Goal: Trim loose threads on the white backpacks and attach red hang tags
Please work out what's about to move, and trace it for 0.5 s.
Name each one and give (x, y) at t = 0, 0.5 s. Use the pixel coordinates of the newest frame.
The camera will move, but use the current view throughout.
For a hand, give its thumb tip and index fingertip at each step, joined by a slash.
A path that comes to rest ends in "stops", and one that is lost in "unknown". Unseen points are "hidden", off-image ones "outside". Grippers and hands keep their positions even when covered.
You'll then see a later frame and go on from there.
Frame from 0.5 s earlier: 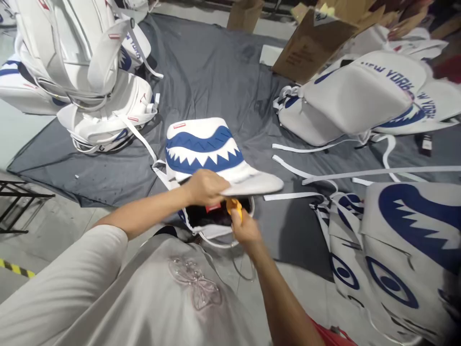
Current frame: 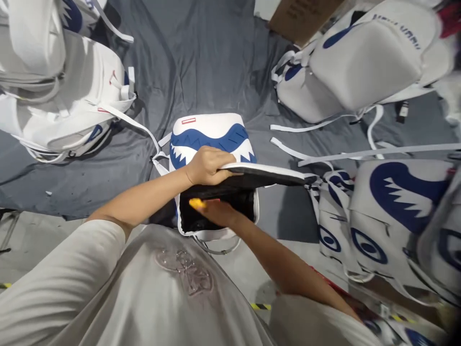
left hand: (237, 170)/(229, 170) (228, 161)/(215, 170)
right hand: (198, 209)/(203, 211) (247, 182)/(251, 186)

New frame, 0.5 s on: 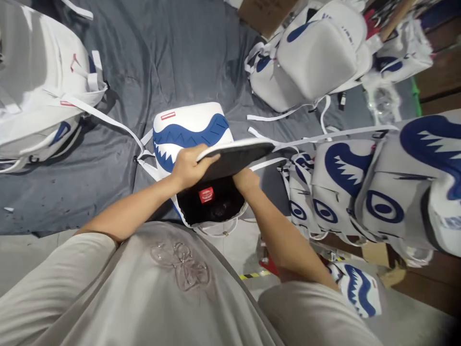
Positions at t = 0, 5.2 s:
white shark-print backpack: (202, 163) outside
left hand: (220, 155)/(207, 164) (392, 323)/(387, 305)

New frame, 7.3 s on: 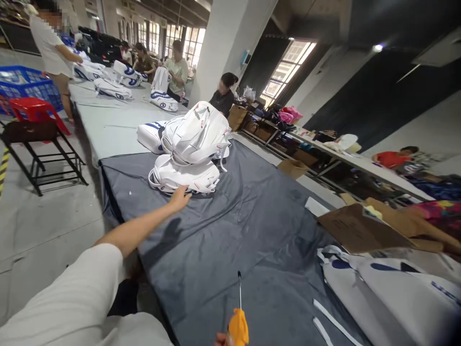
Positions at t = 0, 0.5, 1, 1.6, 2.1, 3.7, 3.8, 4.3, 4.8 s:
orange-handled thread trimming tool: outside (205, 272) (226, 325) outside (268, 319) outside outside outside outside
white shark-print backpack: (198, 133) (203, 125) (235, 210) (246, 279) (240, 287) (240, 292) (239, 296) (249, 306) (246, 298)
left hand: (189, 195)/(189, 186) (207, 157)/(204, 158) (233, 254)/(222, 261) (220, 267)/(226, 249) (200, 249)/(205, 271) outside/(232, 339) (223, 330)/(223, 323) outside/(238, 330) (197, 257)/(196, 262)

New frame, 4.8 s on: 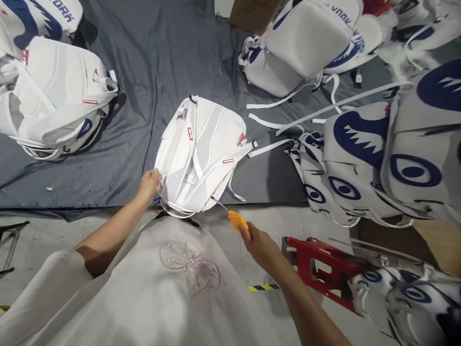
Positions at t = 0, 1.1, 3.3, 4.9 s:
orange-handled thread trimming tool: (238, 221) (219, 201) (200, 221) hidden
white shark-print backpack: (200, 156) (200, 154) (209, 149) (199, 169)
left hand: (158, 169)/(162, 172) (167, 161)/(181, 171) (211, 177)/(228, 158) (214, 191)/(221, 189)
right hand: (242, 225)/(242, 230) (217, 205)/(221, 206) (199, 226)/(197, 220) unknown

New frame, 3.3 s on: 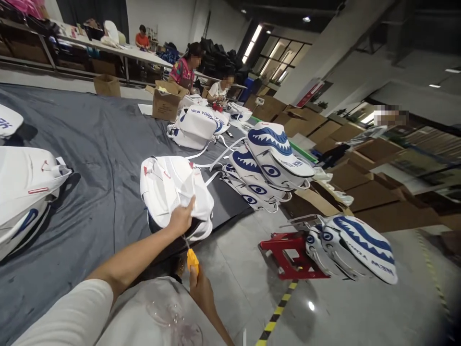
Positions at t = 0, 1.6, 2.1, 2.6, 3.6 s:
orange-handled thread trimming tool: (192, 260) hidden (203, 235) (195, 230) (182, 224)
white shark-print backpack: (176, 195) (177, 211) (165, 203) (160, 205) (168, 202)
left hand: (186, 215)/(192, 197) (194, 223)/(198, 219) (169, 194)/(172, 191) (158, 188)/(160, 191) (169, 192)/(169, 197)

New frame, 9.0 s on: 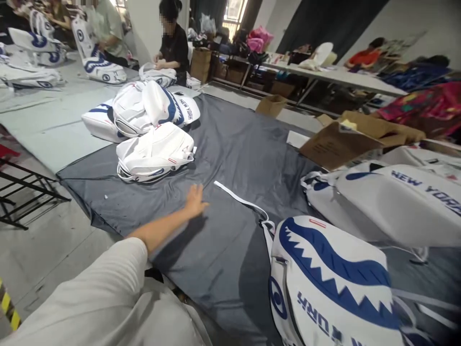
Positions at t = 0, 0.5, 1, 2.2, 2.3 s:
orange-handled thread trimming tool: hidden hidden (211, 237) (218, 227) (206, 230)
white shark-print backpack: (156, 152) (151, 148) (157, 192) (182, 227) (184, 224)
left hand: (207, 205)/(201, 186) (163, 171)/(163, 158) (162, 226)/(174, 211) (155, 207)/(163, 216) (157, 208)/(165, 218)

